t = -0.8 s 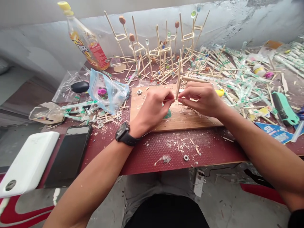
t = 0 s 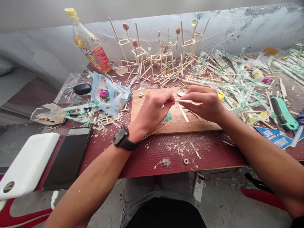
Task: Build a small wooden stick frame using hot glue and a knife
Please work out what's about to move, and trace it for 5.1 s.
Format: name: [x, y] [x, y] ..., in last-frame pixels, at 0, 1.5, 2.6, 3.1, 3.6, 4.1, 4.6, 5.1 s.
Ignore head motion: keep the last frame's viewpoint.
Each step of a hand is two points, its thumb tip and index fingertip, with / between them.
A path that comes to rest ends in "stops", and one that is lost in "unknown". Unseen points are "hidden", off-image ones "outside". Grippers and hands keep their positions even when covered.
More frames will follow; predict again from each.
joined wooden stick frame: [181, 105] [181, 110] [184, 98] [185, 90] [184, 90] stops
left hand: [171, 100]/[173, 106] [174, 97]/[175, 104] [178, 96]/[178, 102] [177, 99]/[182, 82] [184, 105]/[184, 86] [183, 103]/[185, 86] [182, 106]/[188, 86] [186, 108]/[190, 85]

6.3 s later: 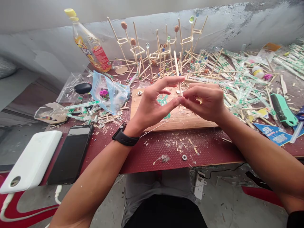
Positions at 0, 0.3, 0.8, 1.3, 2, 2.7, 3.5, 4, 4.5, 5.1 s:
left hand: [183, 100]/[185, 81] [182, 100]/[183, 82] [184, 99]/[184, 81] [184, 103]/[184, 81] [185, 103]/[184, 83] [188, 105]/[186, 85] [185, 102]/[187, 84] [184, 100]/[187, 82] [185, 102]/[181, 83] [183, 99]/[184, 90]
right hand: [175, 102]/[182, 104] [174, 102]/[181, 103] [174, 104]/[180, 104] [175, 104]/[181, 106] [178, 101]/[182, 103] [188, 103]/[179, 91] [184, 101]/[185, 91] [179, 101]/[185, 89] [179, 101]/[186, 91] [178, 100]/[183, 92]

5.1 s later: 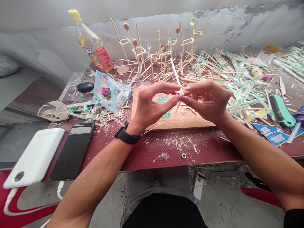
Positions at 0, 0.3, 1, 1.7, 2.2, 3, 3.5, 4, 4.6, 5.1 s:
joined wooden stick frame: [181, 90] [182, 90] [181, 88] [181, 89] [181, 89] [181, 89] [181, 89] [182, 90] [184, 92] [190, 100]
left hand: [183, 99]/[184, 90] [182, 97]/[184, 94] [183, 99]/[189, 98] [182, 97]/[187, 98] [183, 96]/[186, 98] [183, 96]/[183, 98] [185, 96]/[180, 94] [182, 97]/[185, 96] [187, 96]/[184, 92] [186, 94]/[189, 93]
right hand: [178, 100]/[183, 92] [179, 98]/[183, 93] [181, 98]/[182, 98] [185, 99]/[180, 99] [186, 98]/[180, 97] [184, 99]/[179, 97] [184, 99]/[179, 98] [185, 99]/[183, 94] [186, 94]/[183, 81] [187, 96]/[185, 94]

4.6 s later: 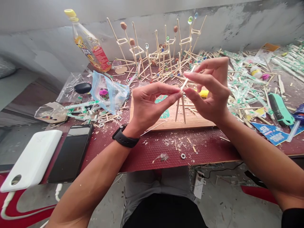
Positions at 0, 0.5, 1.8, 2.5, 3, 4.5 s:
joined wooden stick frame: [182, 92] [188, 100] [191, 90] [190, 90] [190, 92] [177, 103]
left hand: [185, 96]/[182, 92] [184, 94]/[187, 93] [185, 95]/[178, 95] [184, 98]/[181, 94] [183, 96]/[181, 92] [177, 101]/[174, 92]
right hand: [184, 94]/[181, 81] [185, 96]/[183, 93] [182, 97]/[178, 95] [182, 96]/[178, 95] [180, 96]/[177, 95] [178, 99]/[178, 101]

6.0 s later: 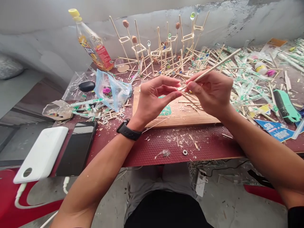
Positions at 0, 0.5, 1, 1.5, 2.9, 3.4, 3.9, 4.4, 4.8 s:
joined wooden stick frame: [186, 90] [188, 88] [187, 90] [182, 98] [187, 94] [183, 90] stops
left hand: [186, 94]/[179, 86] [182, 93]/[179, 85] [181, 95]/[181, 83] [183, 98]/[184, 88] [186, 100]/[182, 93] [189, 97]/[181, 95] [189, 99]/[180, 97] [190, 96]/[180, 97] [190, 96]/[182, 96]
right hand: [187, 85]/[182, 85] [187, 87]/[184, 89] [185, 90]/[183, 91] [180, 94]/[185, 98] [183, 92]/[188, 90] [178, 95]/[186, 94] stops

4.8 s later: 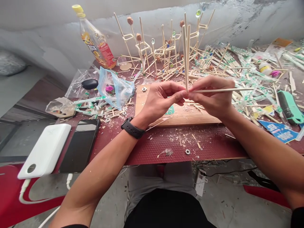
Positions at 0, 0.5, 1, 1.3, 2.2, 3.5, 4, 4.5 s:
left hand: [196, 94]/[186, 94] [194, 93]/[185, 93] [189, 94]/[184, 91] [191, 93]/[184, 91] [190, 89]/[184, 92] [189, 93]/[184, 94] [185, 93]/[184, 94] [191, 93]/[183, 93]

